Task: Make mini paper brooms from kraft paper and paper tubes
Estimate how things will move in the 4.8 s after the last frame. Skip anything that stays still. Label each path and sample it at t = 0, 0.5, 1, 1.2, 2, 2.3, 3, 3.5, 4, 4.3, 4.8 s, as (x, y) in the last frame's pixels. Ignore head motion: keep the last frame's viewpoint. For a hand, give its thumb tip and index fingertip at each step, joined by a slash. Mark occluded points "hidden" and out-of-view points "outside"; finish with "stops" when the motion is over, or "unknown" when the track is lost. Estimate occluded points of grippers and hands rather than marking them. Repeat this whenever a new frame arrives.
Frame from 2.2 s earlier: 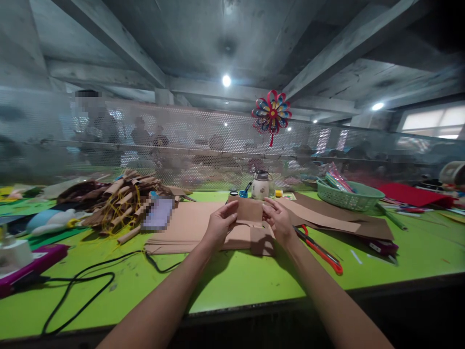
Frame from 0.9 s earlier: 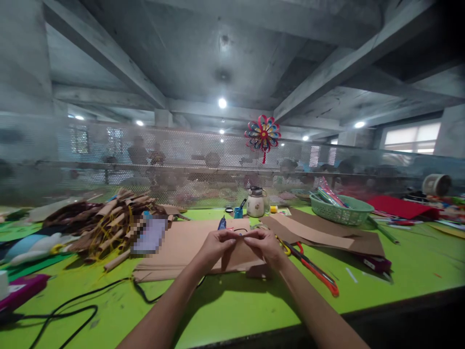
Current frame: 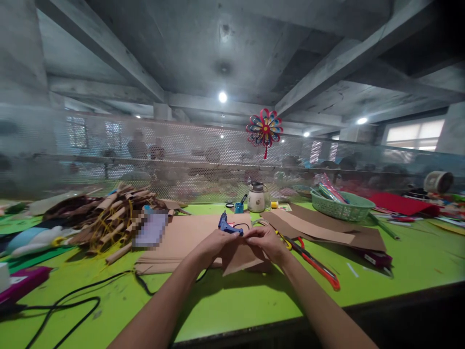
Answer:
left hand: (244, 235)/(244, 244) (246, 240)/(241, 253) (244, 241)/(237, 255) (244, 242)/(237, 255) (247, 242)/(241, 254) (247, 242)/(236, 252) (245, 248)/(236, 256) (244, 247)/(238, 254) (244, 246)/(238, 257) (247, 244)/(241, 255) (247, 247)/(235, 259)
right hand: (246, 242)/(244, 237) (248, 243)/(245, 239) (251, 244)/(246, 240) (252, 243)/(247, 239) (250, 246)/(245, 245) (252, 243)/(248, 243) (243, 246)/(246, 250) (244, 244)/(247, 249) (245, 244)/(249, 251) stops

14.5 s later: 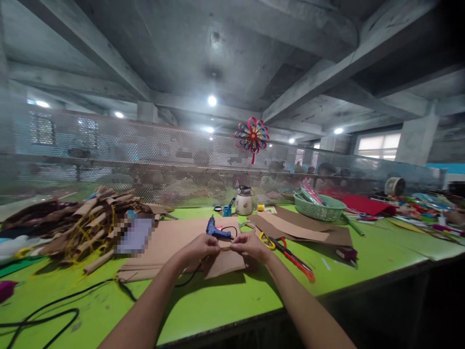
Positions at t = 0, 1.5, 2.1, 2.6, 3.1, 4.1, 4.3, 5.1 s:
right hand: (230, 247)/(232, 249) (236, 239)/(233, 236) (233, 243)/(233, 245) (230, 248)/(233, 253) (231, 247)/(234, 250) stops

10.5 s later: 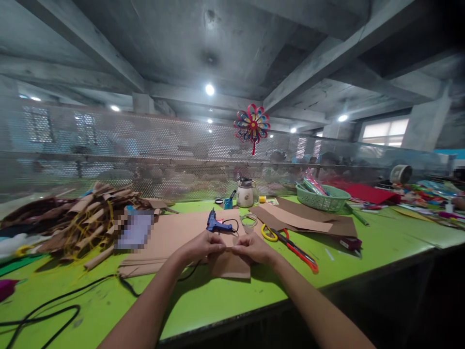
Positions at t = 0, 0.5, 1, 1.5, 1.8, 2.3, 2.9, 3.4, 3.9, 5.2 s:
small kraft paper piece: (230, 263) (230, 259) (231, 259) (231, 257) (230, 253) (227, 257) (227, 261) (226, 251) stops
left hand: (230, 247)/(223, 255) (228, 244)/(219, 248) (234, 247)/(223, 255) (229, 245)/(224, 249) (225, 242)/(218, 245) (228, 246)/(218, 251) (227, 247)/(217, 253) (221, 239)/(213, 246) (225, 237)/(216, 245) (220, 237)/(210, 246)
right hand: (231, 249)/(239, 255) (235, 246)/(239, 251) (234, 245)/(237, 251) (235, 244)/(238, 249) (236, 241)/(240, 245) (235, 243)/(242, 249) (230, 246)/(235, 251) (230, 237)/(237, 243) (234, 237)/(239, 244) (238, 235)/(243, 240)

